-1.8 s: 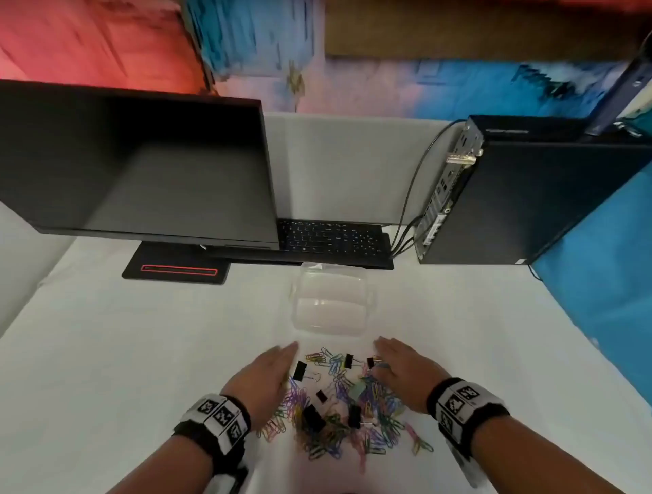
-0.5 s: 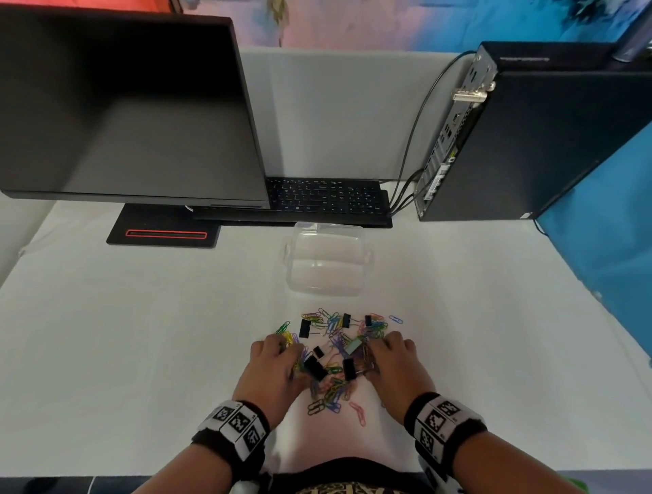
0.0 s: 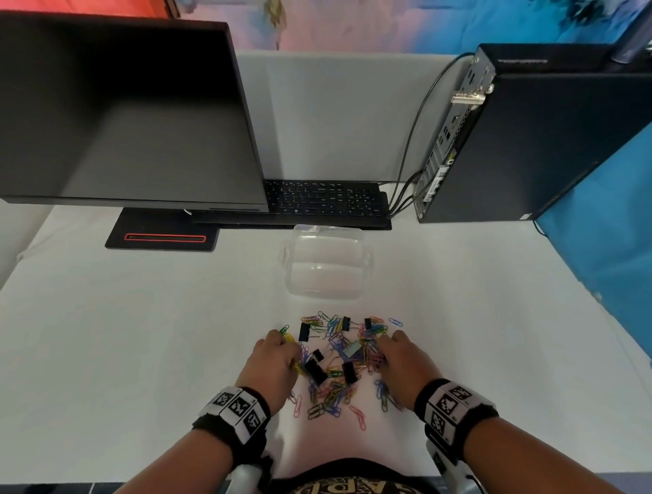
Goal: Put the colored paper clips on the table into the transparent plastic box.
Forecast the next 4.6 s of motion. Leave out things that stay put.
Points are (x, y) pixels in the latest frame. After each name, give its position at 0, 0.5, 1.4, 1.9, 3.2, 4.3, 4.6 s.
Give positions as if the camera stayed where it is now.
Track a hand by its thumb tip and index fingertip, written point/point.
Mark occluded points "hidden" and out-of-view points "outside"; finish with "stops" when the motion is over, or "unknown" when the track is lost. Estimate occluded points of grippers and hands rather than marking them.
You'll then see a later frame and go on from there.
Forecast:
bunch of colored paper clips: (336, 367) (339, 365) (332, 273) (341, 366) (340, 360) (333, 278) (330, 273)
left hand: (286, 369)/(298, 365) (278, 371)/(288, 363) (315, 259)/(326, 252) (270, 360)/(285, 329) (299, 363)/(304, 362) (302, 284)/(301, 277) (298, 261)/(301, 258)
right hand: (387, 361)/(379, 356) (402, 366)/(398, 360) (347, 265)/(343, 257) (395, 350)/(387, 320) (377, 360)/(374, 351) (367, 286)/(367, 282) (358, 262)/(357, 257)

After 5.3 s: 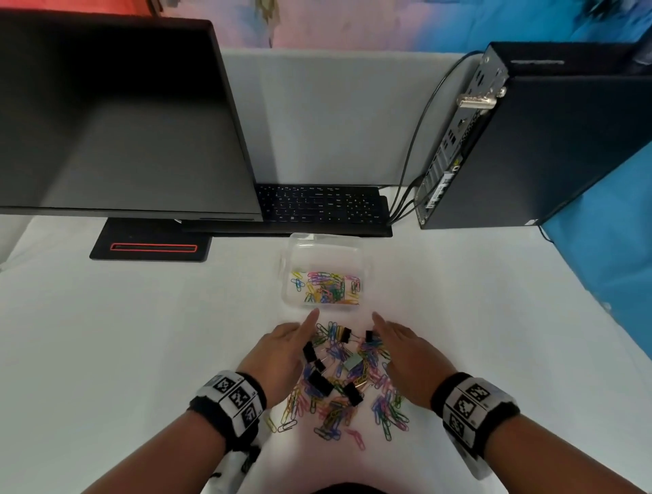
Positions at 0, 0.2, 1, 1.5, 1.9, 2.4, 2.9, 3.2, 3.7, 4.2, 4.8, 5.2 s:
bunch of colored paper clips: (341, 382) (341, 382) (347, 385) (343, 385) (338, 385) (339, 381) (340, 381) (337, 382) (329, 286) (339, 386) (341, 391) (341, 392)
left hand: (293, 356)/(313, 306) (288, 362)/(303, 317) (312, 361)/(330, 324) (275, 389)/(278, 365) (296, 448)/(282, 380) (305, 379)/(304, 376) (281, 379)/(291, 382) (280, 377)/(286, 369) (311, 274)/(316, 271) (309, 359)/(330, 329) (318, 350)/(337, 320) (308, 353)/(330, 319)
right hand: (390, 361)/(378, 310) (398, 374)/(388, 328) (397, 375)/(380, 337) (411, 396)/(405, 357) (385, 448)/(401, 375) (365, 378)/(361, 354) (390, 380)/(389, 380) (394, 377)/(394, 370) (348, 286)/(346, 277) (379, 349)/(351, 328) (387, 371)/(370, 347) (376, 395)/(365, 356)

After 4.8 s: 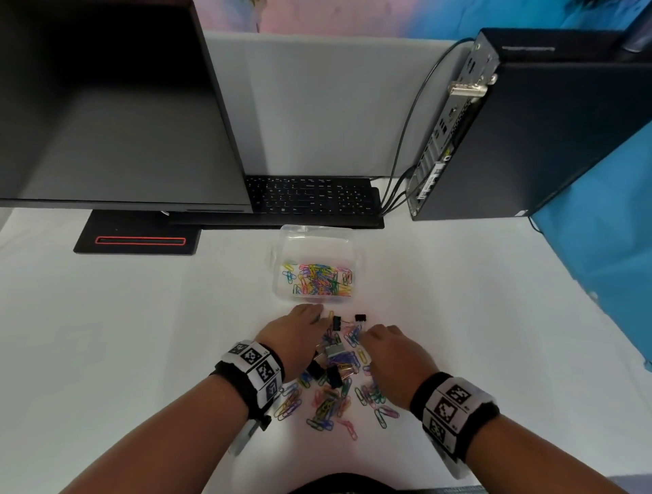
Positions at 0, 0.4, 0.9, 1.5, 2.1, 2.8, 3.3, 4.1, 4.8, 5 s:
bunch of colored paper clips: (333, 382) (333, 383) (330, 384) (330, 388) (321, 388) (329, 392) (332, 383) (331, 391) (320, 276) (329, 391)
medium black binder clip: hidden hidden (294, 349) (293, 348) (293, 346) (293, 346) (297, 335) stops
medium black binder clip: (334, 377) (334, 377) (334, 377) (334, 377) (334, 377) (334, 377) (338, 376) (348, 380) stops
mint green binder clip: (334, 350) (334, 350) (334, 350) (332, 347) (328, 334) stops
left hand: (310, 342)/(329, 312) (300, 345)/(322, 311) (275, 347)/(288, 328) (320, 349)/(321, 326) (274, 349)/(275, 335) (306, 433)/(285, 366) (302, 380)/(299, 375) (274, 391)/(282, 388) (284, 262)/(291, 259) (283, 315)/(298, 310)
right hand: (378, 362)/(362, 338) (368, 386)/(357, 347) (371, 383)/(362, 348) (378, 388)/(372, 353) (377, 404)/(359, 368) (363, 442)/(379, 368) (372, 384)/(360, 366) (394, 375)/(388, 373) (352, 264)/(350, 256) (387, 303)/(379, 293)

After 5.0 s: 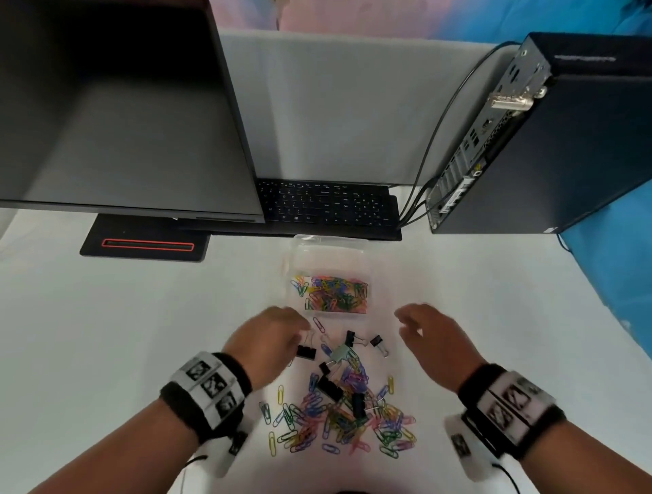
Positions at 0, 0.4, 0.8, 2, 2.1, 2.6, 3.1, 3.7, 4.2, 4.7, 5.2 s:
bunch of colored paper clips: (336, 416) (336, 416) (331, 422) (336, 419) (338, 418) (342, 421) (341, 413) (339, 419) (331, 339) (338, 419) (344, 419)
medium black binder clip: (359, 404) (359, 404) (358, 405) (357, 405) (357, 405) (352, 406) (352, 392) (376, 411) stops
left hand: (292, 335)/(308, 329) (289, 345)/(297, 315) (281, 400)/(291, 371) (296, 403)/(295, 385) (292, 415)/(292, 395) (315, 471)/(301, 394) (310, 397)/(313, 390) (283, 407)/(293, 404) (304, 337)/(307, 328) (276, 353)/(287, 337) (312, 399)/(323, 374)
right hand: (404, 327)/(395, 314) (412, 408)/(393, 385) (374, 393)/(351, 360) (392, 396)/(374, 361) (404, 413)/(390, 381) (377, 471)/(390, 390) (374, 400)/(368, 386) (407, 408)/(404, 408) (396, 330)/(389, 326) (415, 349)/(406, 332) (403, 473)/(386, 429)

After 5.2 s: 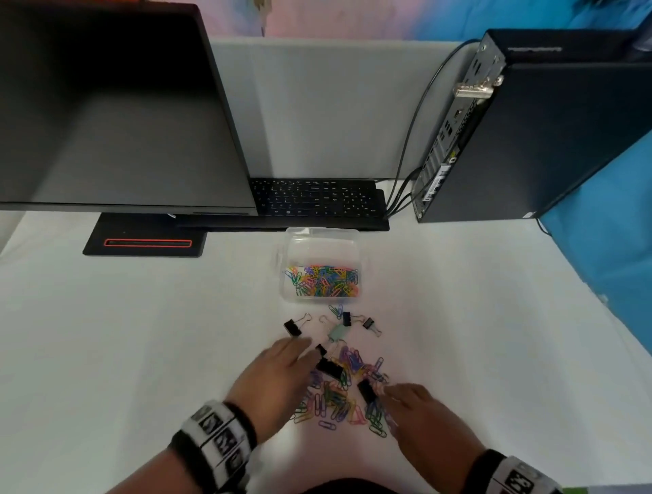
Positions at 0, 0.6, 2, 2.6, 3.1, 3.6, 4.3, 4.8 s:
bunch of colored paper clips: (338, 395) (334, 396) (334, 401) (335, 402) (336, 402) (342, 403) (331, 402) (356, 403)
medium black binder clip: (367, 390) (367, 390) (367, 390) (367, 390) (367, 390) (368, 392) (377, 370) (383, 354)
left hand: (307, 377)/(317, 355) (309, 330)/(312, 299) (286, 415)/(301, 389) (289, 413)/(306, 386) (290, 413)/(305, 387) (291, 441)/(300, 409) (306, 425)/(312, 400) (308, 423)/(317, 395)
right hand: (397, 444)/(379, 405) (414, 423)/(392, 393) (388, 404)/(364, 364) (385, 391)/(362, 362) (400, 390)/(369, 352) (415, 439)/(394, 391) (358, 408)/(353, 388) (375, 348)/(386, 354)

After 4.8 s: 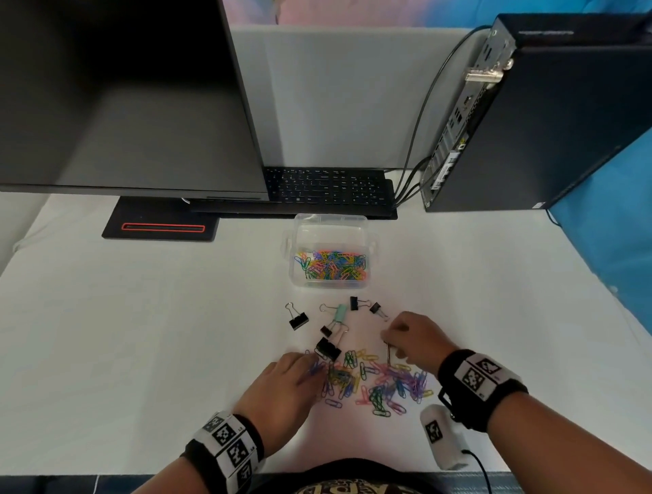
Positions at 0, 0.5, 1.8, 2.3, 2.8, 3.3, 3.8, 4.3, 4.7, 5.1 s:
bunch of colored paper clips: (362, 382) (357, 380) (351, 374) (352, 374) (338, 300) (348, 372) (344, 379) (347, 378) (347, 384) (349, 374)
large black binder clip: (328, 349) (328, 349) (337, 343) (336, 342) (336, 342) (336, 342) (336, 342) (340, 338) stops
medium black binder clip: (389, 337) (382, 318) stops
left hand: (315, 400)/(324, 374) (303, 411)/(318, 378) (332, 382)/(343, 367) (321, 368)/(332, 365) (312, 307)/(319, 302) (284, 298)/(290, 287) (322, 413)/(324, 356) (333, 385)/(338, 369) (320, 415)/(330, 358) (330, 391)/(340, 381)
right hand: (381, 330)/(392, 337) (401, 450)/(395, 387) (372, 382)/(362, 365) (380, 368)/(376, 370) (371, 305)/(370, 304) (399, 294)/(393, 281) (365, 411)/(365, 349) (362, 380)/(361, 373) (374, 415)/(365, 352) (370, 382)/(357, 367)

